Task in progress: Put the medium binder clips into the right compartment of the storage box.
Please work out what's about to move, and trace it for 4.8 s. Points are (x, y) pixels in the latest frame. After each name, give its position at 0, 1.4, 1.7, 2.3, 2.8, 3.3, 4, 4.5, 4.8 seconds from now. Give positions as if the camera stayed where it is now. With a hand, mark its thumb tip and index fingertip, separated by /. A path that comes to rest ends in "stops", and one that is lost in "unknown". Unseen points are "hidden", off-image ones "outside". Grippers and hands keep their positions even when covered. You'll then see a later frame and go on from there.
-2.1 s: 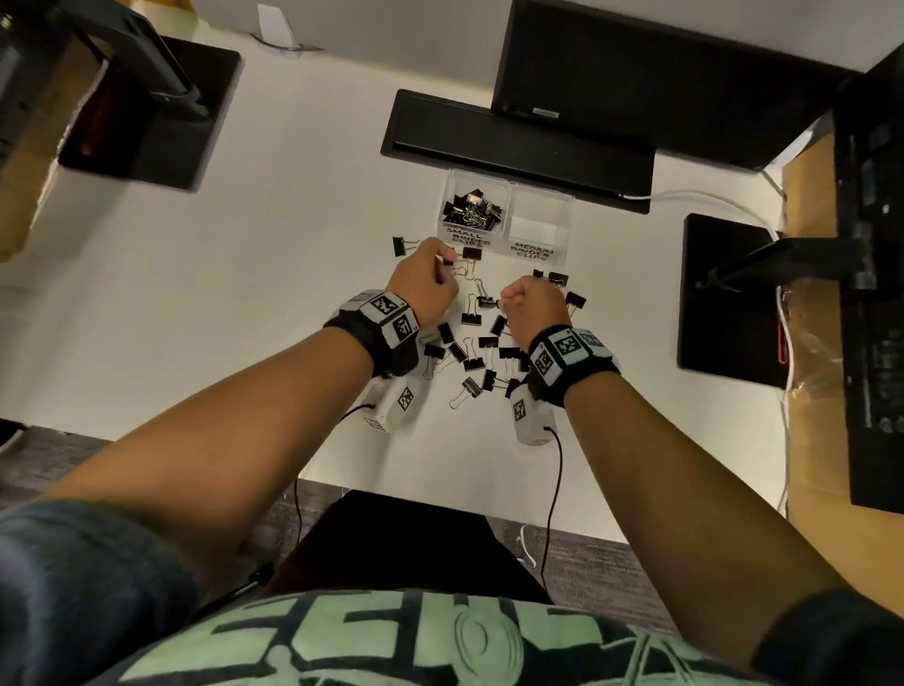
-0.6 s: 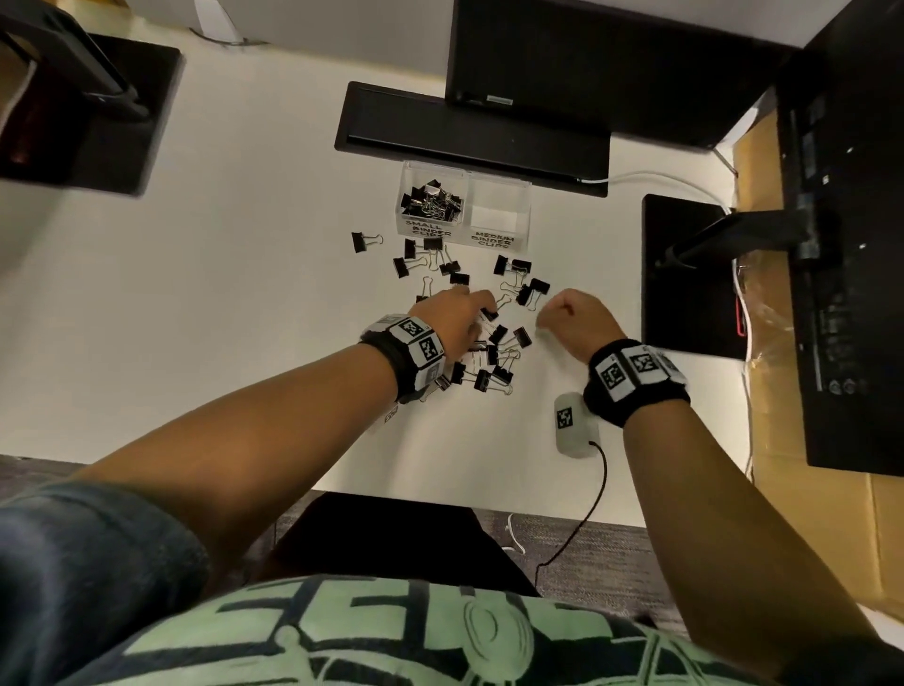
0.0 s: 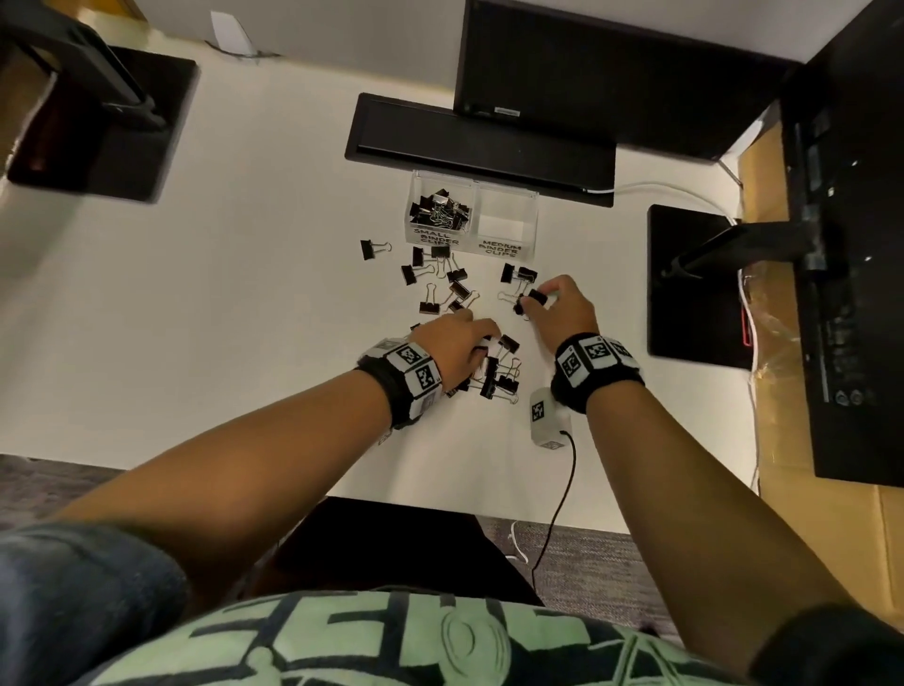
black binder clip: hidden (462, 379) (462, 379) (462, 379) (463, 380) (471, 372) (532, 223) (516, 226) hidden
black binder clip: hidden (488, 386) (488, 386) (488, 386) (488, 386) (479, 385) (506, 352) (559, 219) (501, 225)
left hand: (483, 345)/(496, 329) (394, 182)/(411, 175) (434, 215)/(457, 180) (448, 389)/(457, 362) (459, 389)/(471, 356) (464, 382)/(465, 367) (515, 224)/(518, 210) (501, 211)/(516, 196) (458, 273)/(469, 268)
right hand: (524, 296)/(539, 292) (488, 193)/(469, 184) (524, 291)/(504, 288) (500, 397)/(502, 377) (521, 374)/(516, 363) (482, 392)/(484, 373) (496, 351)/(495, 351) (540, 217)/(538, 215) (508, 204)/(511, 198)

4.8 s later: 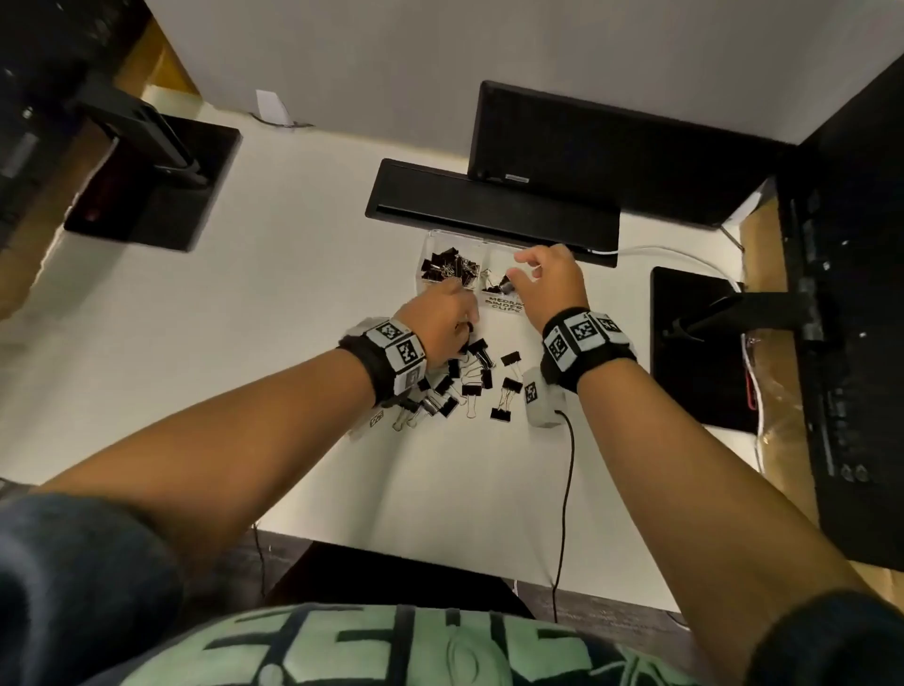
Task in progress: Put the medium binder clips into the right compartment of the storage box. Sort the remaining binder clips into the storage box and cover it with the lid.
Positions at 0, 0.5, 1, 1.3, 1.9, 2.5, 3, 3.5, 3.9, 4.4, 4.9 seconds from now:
black binder clip: (510, 358) (510, 358) (516, 353) (512, 358) (514, 252) hidden hidden hidden hidden hidden hidden
black binder clip: (500, 414) (500, 414) (500, 414) (500, 414) (500, 414) (490, 441) (524, 375) hidden hidden hidden hidden
black binder clip: hidden hidden hidden (485, 371) (485, 371) (485, 371) (485, 371) (487, 370) (489, 375) (519, 263) hidden
left hand: (463, 327)/(474, 323) (477, 393)/(492, 371) (468, 384)/(475, 380) (468, 363)/(467, 356) (462, 369)/(491, 350) (472, 332)/(478, 330) (513, 273)/(516, 264) (494, 278)/(501, 272) (455, 394)/(476, 377) (461, 392)/(468, 377) (386, 333)/(392, 310)
right hand: (512, 266)/(516, 259) (493, 389)/(502, 382) (505, 353)/(507, 338) (503, 361)/(504, 353) (507, 255)/(507, 244) (487, 440)/(487, 423) (526, 380)/(519, 367) (494, 376)/(480, 366) (488, 380)/(480, 372) (510, 263)/(511, 251) (455, 351)/(450, 338)

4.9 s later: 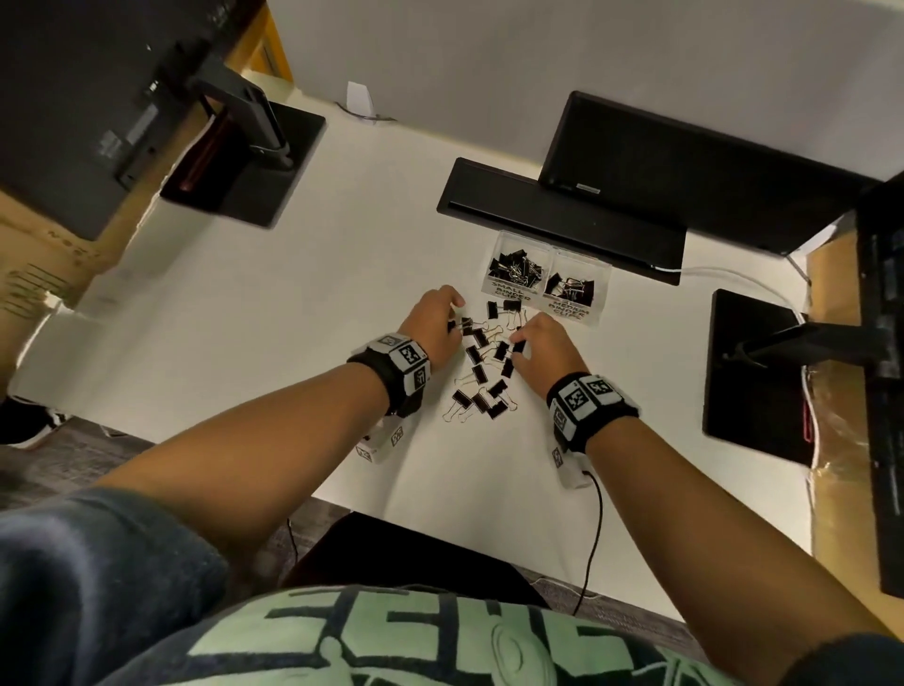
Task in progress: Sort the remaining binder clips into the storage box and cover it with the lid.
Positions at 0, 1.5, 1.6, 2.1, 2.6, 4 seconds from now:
black binder clip: hidden (544, 395) (546, 395) (606, 294) hidden hidden
black binder clip: (465, 325) (536, 293) (555, 283) hidden hidden hidden
black binder clip: hidden (499, 390) (499, 390) (499, 390) (499, 390) (513, 379)
left hand: (453, 325)/(460, 303) (539, 295)/(548, 283) (558, 283)/(570, 272) (557, 275)/(568, 271) (472, 383)/(477, 375) (491, 408)/(468, 377)
right hand: (516, 350)/(511, 337) (531, 398)/(531, 394) (538, 399)/(537, 393) (601, 296)/(598, 286) (543, 332)/(529, 343) (507, 381)/(508, 366)

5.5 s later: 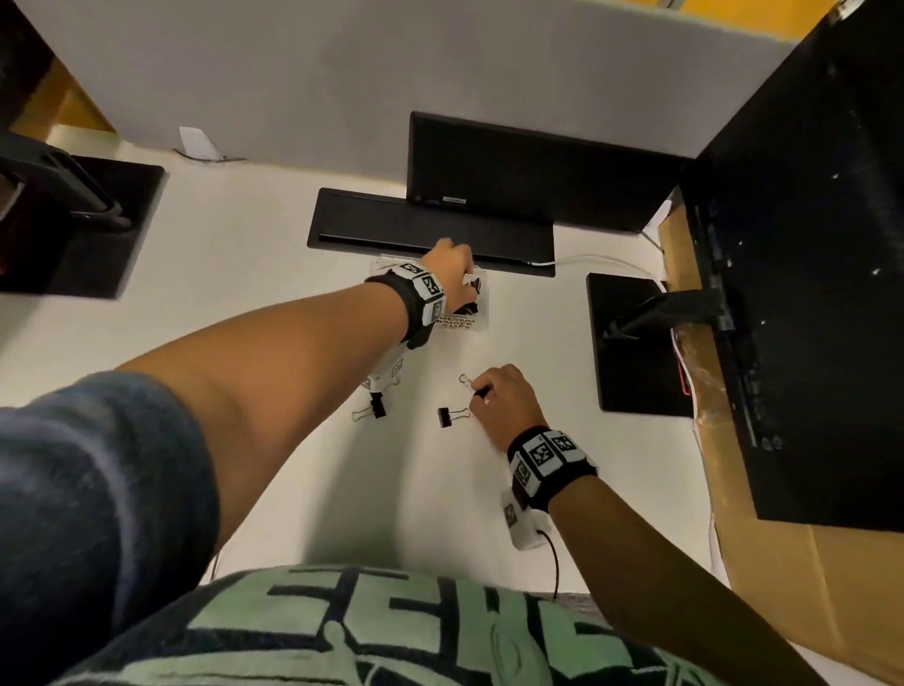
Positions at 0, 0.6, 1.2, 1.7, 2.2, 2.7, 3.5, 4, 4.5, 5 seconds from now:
black binder clip: (388, 336) (388, 336) (388, 336) (388, 336) (388, 336) (388, 336) (388, 336) (388, 336) (388, 336) (429, 374)
black binder clip: (382, 337) (382, 337) (382, 337) (382, 337) (382, 337) (382, 337) hidden hidden (366, 338) (403, 357)
black binder clip: (376, 373) (376, 373) (376, 373) (376, 373) (392, 374) (462, 321) hidden hidden hidden hidden
black binder clip: (377, 406) (377, 406) (377, 414) (363, 394) (365, 391) (371, 388) (431, 262) (471, 280) hidden hidden
black binder clip: (482, 390) (462, 300) hidden hidden hidden hidden hidden hidden hidden hidden
left hand: (474, 291)/(468, 267) (400, 333)/(402, 336) (376, 422)/(383, 411) (345, 393)/(340, 402) (368, 399)/(355, 377) (365, 390)/(370, 386) (436, 264)/(448, 265) (446, 279)/(469, 264) (367, 342)/(378, 331) (407, 368)/(409, 341)
right hand: (479, 394)/(476, 387) (460, 292)/(455, 292) (446, 428)/(436, 413) (413, 361)/(392, 370) (383, 381)/(394, 369) (440, 319)/(439, 317) (476, 285)/(465, 282) (438, 353)/(426, 350) (413, 366)/(396, 345) (422, 393)/(430, 365)

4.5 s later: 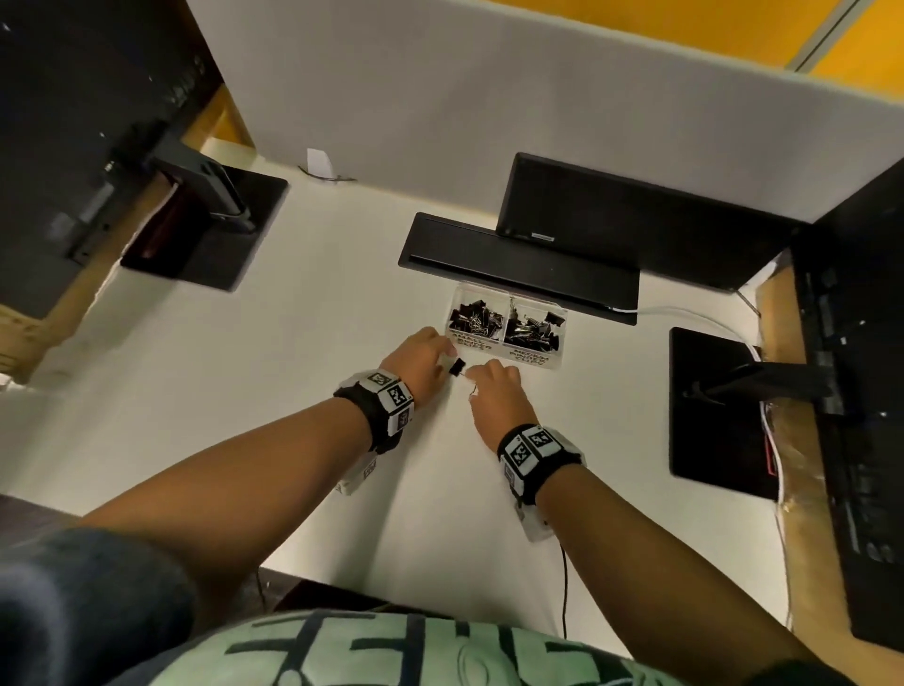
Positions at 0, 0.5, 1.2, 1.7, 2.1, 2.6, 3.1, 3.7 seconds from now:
clear plastic box lid: hidden hidden hidden hidden hidden hidden (520, 284) (509, 319)
black binder clip: (458, 366) (503, 406) (573, 327) (555, 332) hidden hidden hidden hidden
black binder clip: (441, 359) (472, 383) (475, 395) (510, 337) hidden hidden hidden hidden
left hand: (441, 363)/(453, 354) (476, 395)/(480, 368) (466, 398)/(472, 389) (506, 334)/(516, 333) (516, 322)/(535, 309) (519, 327)/(540, 322) (460, 279)/(452, 263) (451, 317)/(466, 307)
right hand: (481, 394)/(467, 370) (486, 421)/(498, 395) (566, 328)/(562, 320) (554, 336)/(549, 331) (561, 336)/(549, 329) (542, 335)/(535, 325) (578, 279)/(557, 303) (548, 338)/(545, 327)

